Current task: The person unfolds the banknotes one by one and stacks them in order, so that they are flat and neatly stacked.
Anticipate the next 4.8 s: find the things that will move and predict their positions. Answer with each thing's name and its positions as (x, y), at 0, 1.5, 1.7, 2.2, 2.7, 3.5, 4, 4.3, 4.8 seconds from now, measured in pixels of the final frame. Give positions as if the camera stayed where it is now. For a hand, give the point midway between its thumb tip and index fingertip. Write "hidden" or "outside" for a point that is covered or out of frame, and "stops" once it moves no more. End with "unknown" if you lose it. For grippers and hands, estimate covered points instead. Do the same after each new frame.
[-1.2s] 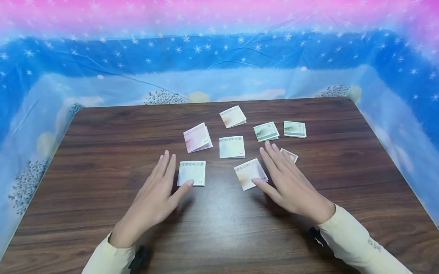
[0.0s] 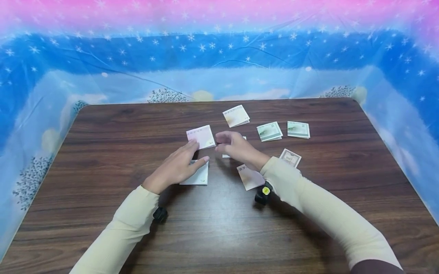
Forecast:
pink 100 banknote: (201, 138) (205, 138) (207, 137) (211, 138) (217, 144) (229, 172) (233, 179) (236, 184) (239, 188)
left hand: (200, 150) (206, 146) (209, 145) (213, 144) (216, 148) (228, 167) (230, 177) (226, 177) (214, 180)
right hand: (212, 142) (209, 136) (209, 135) (212, 136) (218, 145) (226, 171) (228, 182) (239, 180) (254, 181)

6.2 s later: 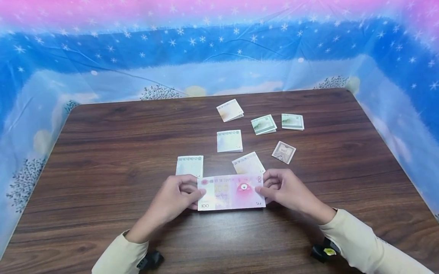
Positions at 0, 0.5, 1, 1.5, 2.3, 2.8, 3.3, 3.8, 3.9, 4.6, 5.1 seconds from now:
pink 100 banknote: (231, 193) (234, 204) (234, 204) (234, 204) (233, 209) stops
green 50 banknote: (190, 166) (190, 166) (190, 166) (190, 166) (190, 166) (190, 166) (191, 170) (197, 169) (198, 169) (198, 168) (203, 167)
left hand: (201, 187) (204, 198) (202, 201) (202, 202) (202, 183) (189, 175) (193, 177) (200, 176) (200, 176) (201, 175) (204, 166)
right hand: (254, 188) (255, 197) (253, 195) (255, 191) (256, 179) (233, 168) (215, 163) (211, 161) stops

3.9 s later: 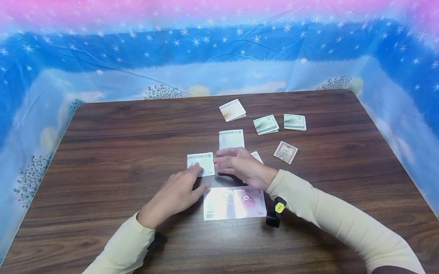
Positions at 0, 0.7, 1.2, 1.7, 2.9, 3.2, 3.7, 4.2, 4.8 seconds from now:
green 50 banknote: (201, 164) (202, 164) (206, 163) (210, 159) (222, 169) (226, 171) (230, 178) (231, 180) (234, 194)
left hand: (202, 174) (203, 173) (206, 165) (209, 160) (215, 164) (207, 167) (202, 171) (202, 174) (208, 186)
right hand: (213, 159) (214, 157) (213, 158) (210, 160) (222, 166) (236, 167) (246, 170) (250, 175) (255, 189)

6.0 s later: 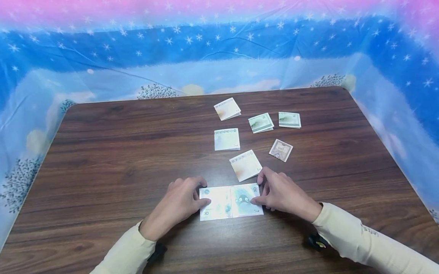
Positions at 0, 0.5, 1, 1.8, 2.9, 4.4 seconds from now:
green 50 banknote: (227, 139) (227, 139) (227, 139) (227, 140) (226, 136) (224, 149)
left hand: (205, 192) (201, 172) (201, 148) (220, 156) (224, 138) (211, 145)
right hand: (250, 191) (253, 177) (248, 146) (236, 134) (225, 134) (228, 146)

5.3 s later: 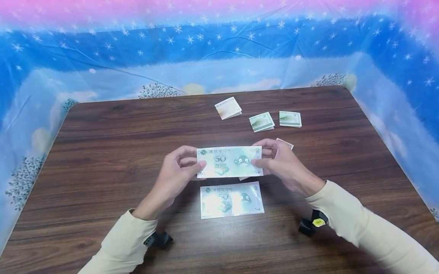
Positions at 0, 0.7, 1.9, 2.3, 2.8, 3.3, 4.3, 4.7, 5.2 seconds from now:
green 50 banknote: (230, 162) (233, 177) (232, 199) stops
beige 20 banknote: (244, 179) (244, 179) (244, 179) (244, 179) (244, 179) (244, 162) (238, 160) (234, 156) (229, 160)
left hand: (201, 159) (203, 173) (206, 193) (207, 189) (225, 170) (238, 182) (235, 161) (234, 155) (228, 157)
right hand: (246, 157) (250, 170) (248, 189) (249, 188) (254, 162) (250, 156) (240, 152) (233, 153) (226, 159)

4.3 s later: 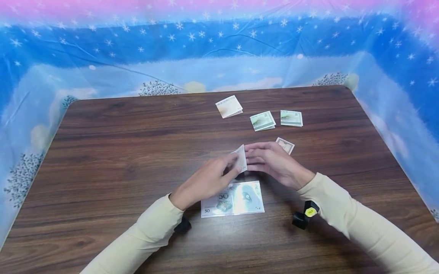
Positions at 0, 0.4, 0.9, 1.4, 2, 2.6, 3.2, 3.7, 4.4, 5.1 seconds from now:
beige 20 banknote: (240, 159) (236, 156) (231, 159) (232, 164) (232, 169) (230, 175) (232, 193) (232, 199) stops
left hand: (236, 160) (235, 154) (229, 156) (220, 158) (206, 162) (203, 168) (207, 184) (207, 189) (208, 179) (207, 132)
right hand: (241, 151) (234, 152) (227, 158) (234, 158) (246, 160) (248, 167) (249, 183) (249, 189) (249, 176) (237, 120)

